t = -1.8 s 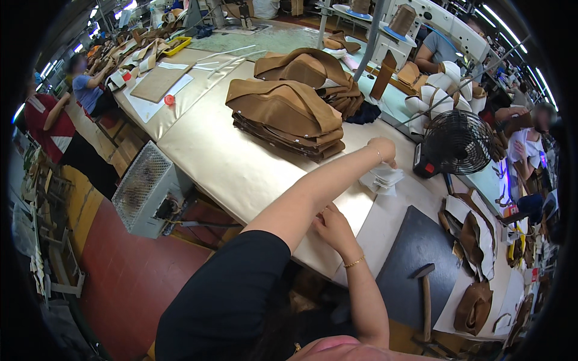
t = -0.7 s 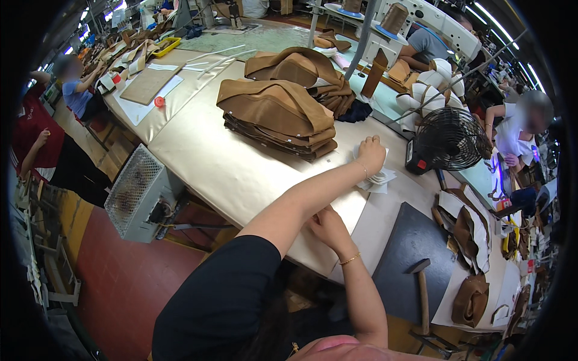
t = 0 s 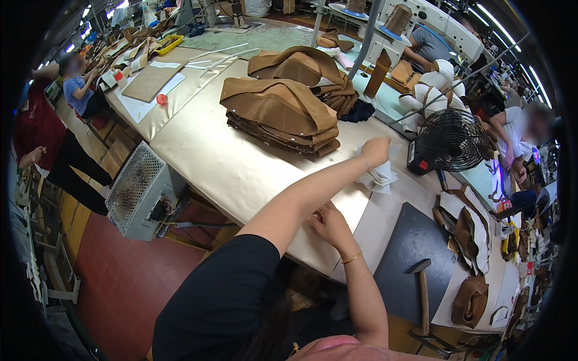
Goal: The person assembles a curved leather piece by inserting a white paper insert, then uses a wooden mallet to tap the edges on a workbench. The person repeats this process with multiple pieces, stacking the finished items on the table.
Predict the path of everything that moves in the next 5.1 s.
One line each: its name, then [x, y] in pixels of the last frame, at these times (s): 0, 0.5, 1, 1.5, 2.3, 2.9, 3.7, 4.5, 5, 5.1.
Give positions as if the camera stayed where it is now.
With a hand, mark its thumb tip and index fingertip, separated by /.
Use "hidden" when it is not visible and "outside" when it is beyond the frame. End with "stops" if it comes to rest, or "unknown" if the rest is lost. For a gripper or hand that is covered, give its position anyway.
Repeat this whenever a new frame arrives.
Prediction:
white paper insert: [383, 153] [416, 130] [408, 148] [160, 128] [139, 162] [147, 161] [151, 176] stops
wooden-handled hammer: [424, 294] [424, 294] [424, 294] [424, 294] [424, 294] [424, 294] [424, 294] [422, 299] [399, 322] [382, 334]
curved brown leather piece with white lining: [474, 226] [474, 226] [474, 226] [474, 226] [474, 226] [474, 226] [474, 226] [483, 246] [497, 297] [450, 286]
left hand: [383, 152]/[386, 145] [404, 133]/[407, 126] [400, 154]/[406, 143] [168, 129]/[161, 121] [145, 161]/[136, 160] [138, 153]/[131, 156] [245, 104]/[243, 89] [485, 214]/[477, 214] [513, 247]/[513, 244] [456, 243]/[451, 240]
right hand: [308, 217]/[311, 210] [310, 216]/[313, 208] [310, 221]/[308, 206] [308, 218]/[309, 208] [309, 216]/[310, 209] [310, 217]/[311, 208] [363, 213]/[367, 200] [400, 270]/[418, 263] [398, 290]/[407, 284] [386, 308]/[394, 301]

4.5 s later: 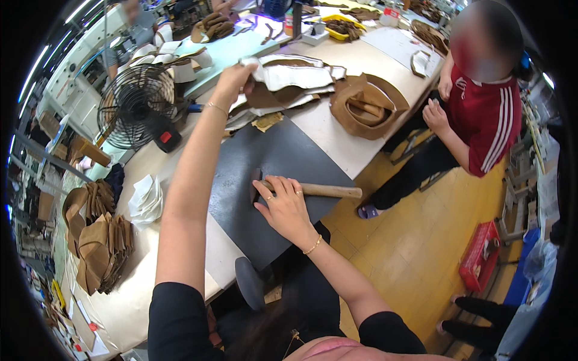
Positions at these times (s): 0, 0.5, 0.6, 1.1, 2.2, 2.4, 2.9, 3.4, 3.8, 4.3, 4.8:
wooden-handled hammer: [307, 189] [318, 232] [317, 261] [361, 218] [352, 189] [358, 189] [346, 195] [342, 198] [336, 199] [321, 195] [322, 206]
curved brown leather piece with white lining: [289, 78] [313, 99] [276, 167] [262, 206] [263, 210] [262, 205] [263, 206] [263, 209] [262, 210] [265, 211] [267, 208]
left hand: [254, 64]/[253, 73] [244, 53]/[253, 47] [219, 148]/[219, 150] [229, 194]/[217, 195] [308, 177]/[301, 181] [307, 175]/[302, 177] [297, 179]/[296, 176] [288, 178]/[289, 175] [283, 181]/[284, 177] [277, 187]/[278, 182] [269, 188]/[268, 183]
right hand: [259, 204]/[258, 183] [275, 220]/[273, 208] [286, 246]/[284, 232] [349, 209]/[348, 202] [322, 157]/[324, 153] [321, 159]/[325, 154] [313, 160]/[316, 157] [306, 168]/[310, 161] [300, 169]/[303, 160] [292, 171]/[294, 161] [286, 179]/[288, 167]

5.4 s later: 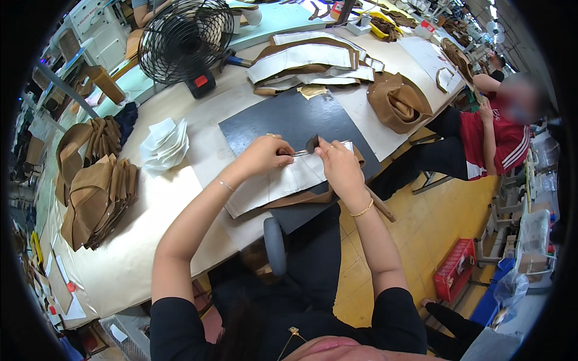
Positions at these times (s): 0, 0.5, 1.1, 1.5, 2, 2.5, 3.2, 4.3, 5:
wooden-handled hammer: [350, 179] [342, 184] [340, 176] [338, 173] [327, 167] [355, 174] [337, 175] [321, 189] [336, 182]
curved brown leather piece with white lining: [294, 179] [295, 180] [291, 182] [289, 182] [287, 184] [313, 178] [311, 178] [319, 176] [327, 178]
left hand: [293, 161]/[291, 155] [292, 164]/[290, 158] [279, 167]/[279, 163] [276, 169]/[276, 163] [268, 175]/[268, 169] [300, 159]/[299, 156] [290, 172]/[290, 166] [272, 183]/[271, 179] [286, 181]/[285, 176]
right hand: [319, 147]/[321, 139] [314, 149]/[315, 137] [303, 148]/[304, 137] [302, 145]/[301, 139] [291, 145]/[289, 137] [324, 145]/[324, 140] [311, 152]/[313, 142] [290, 168]/[291, 153] [311, 161]/[312, 150]

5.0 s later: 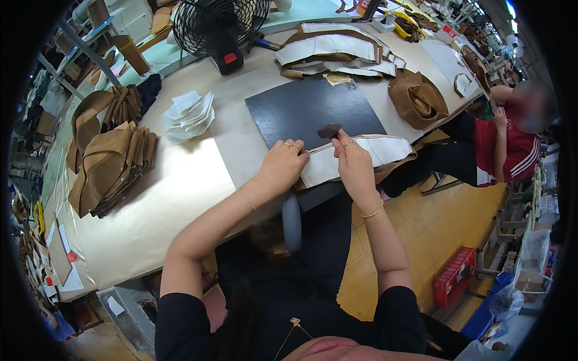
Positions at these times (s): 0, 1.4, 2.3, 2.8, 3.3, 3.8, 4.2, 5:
white paper insert: [116, 306] [116, 306] [119, 298] [93, 291] [312, 209] [398, 191] [401, 193] [340, 205]
wooden-handled hammer: [355, 166] [351, 170] [326, 120] [318, 119] stops
curved brown leather piece with white lining: [348, 160] [352, 159] [352, 159] [352, 159] [352, 159] [345, 157] [347, 143] [315, 161]
left hand: [306, 160]/[306, 156] [272, 176]/[269, 166] [115, 299]/[114, 304] [94, 293]/[93, 289] [297, 180]/[302, 197] [351, 158]/[370, 166] [349, 104]/[352, 108] [309, 188]/[321, 185]
right hand: [334, 141]/[334, 132] [324, 149]/[323, 138] [289, 128]/[285, 116] [257, 179]/[249, 165] [324, 196]/[326, 187] [410, 191]/[408, 184] [412, 194]/[412, 188] [340, 205]/[347, 192]

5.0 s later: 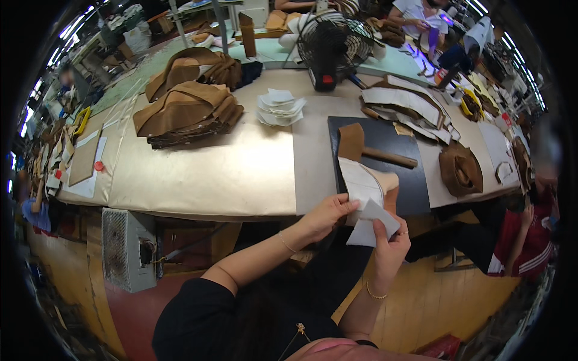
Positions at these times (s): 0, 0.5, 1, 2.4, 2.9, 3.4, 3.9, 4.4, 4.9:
white paper insert: [372, 226] [366, 220] [366, 220] [356, 212] [353, 213] [359, 257] [363, 257] [420, 191] hidden
curved brown leather piece with white lining: [367, 180] [359, 185] [362, 185] [367, 186] [363, 188] [372, 243] [373, 250] [416, 198] [330, 210]
left hand: [355, 199]/[364, 203] [346, 190]/[362, 206] [363, 217]/[366, 209] [360, 215]/[361, 207] [359, 215]/[358, 208] [349, 261]/[355, 251] [352, 251]/[346, 249] [395, 176]/[392, 166] [300, 226]/[321, 211]
right hand: [375, 220]/[383, 213] [374, 217]/[378, 220] [371, 219]/[376, 223] [376, 218]/[377, 221] [369, 221]/[373, 222] [373, 218]/[371, 221] [381, 247]/[394, 238] [444, 195]/[452, 188] [355, 239]/[344, 221]

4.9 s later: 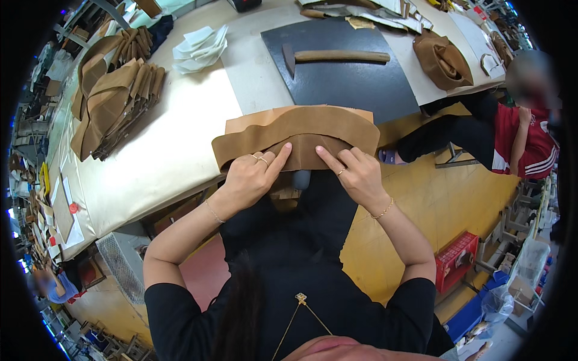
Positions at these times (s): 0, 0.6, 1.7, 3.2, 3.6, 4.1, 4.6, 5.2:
wooden-handled hammer: [336, 56] [336, 56] [358, 151] [369, 208] [351, 194] [352, 216] [376, 152] [355, 157]
left hand: [270, 168]/[287, 143] [291, 188]/[292, 148] [312, 179]/[294, 148] [315, 186]/[293, 152] [309, 192]/[292, 152] [304, 201]/[289, 154] [305, 202]/[307, 176] [302, 204]/[314, 178]
right hand: [339, 163]/[319, 146] [328, 177]/[316, 156] [339, 143]/[332, 126] [331, 193]/[317, 165] [335, 195]/[317, 171] [325, 219]/[314, 201] [351, 150]/[341, 125] [323, 157]/[306, 128]

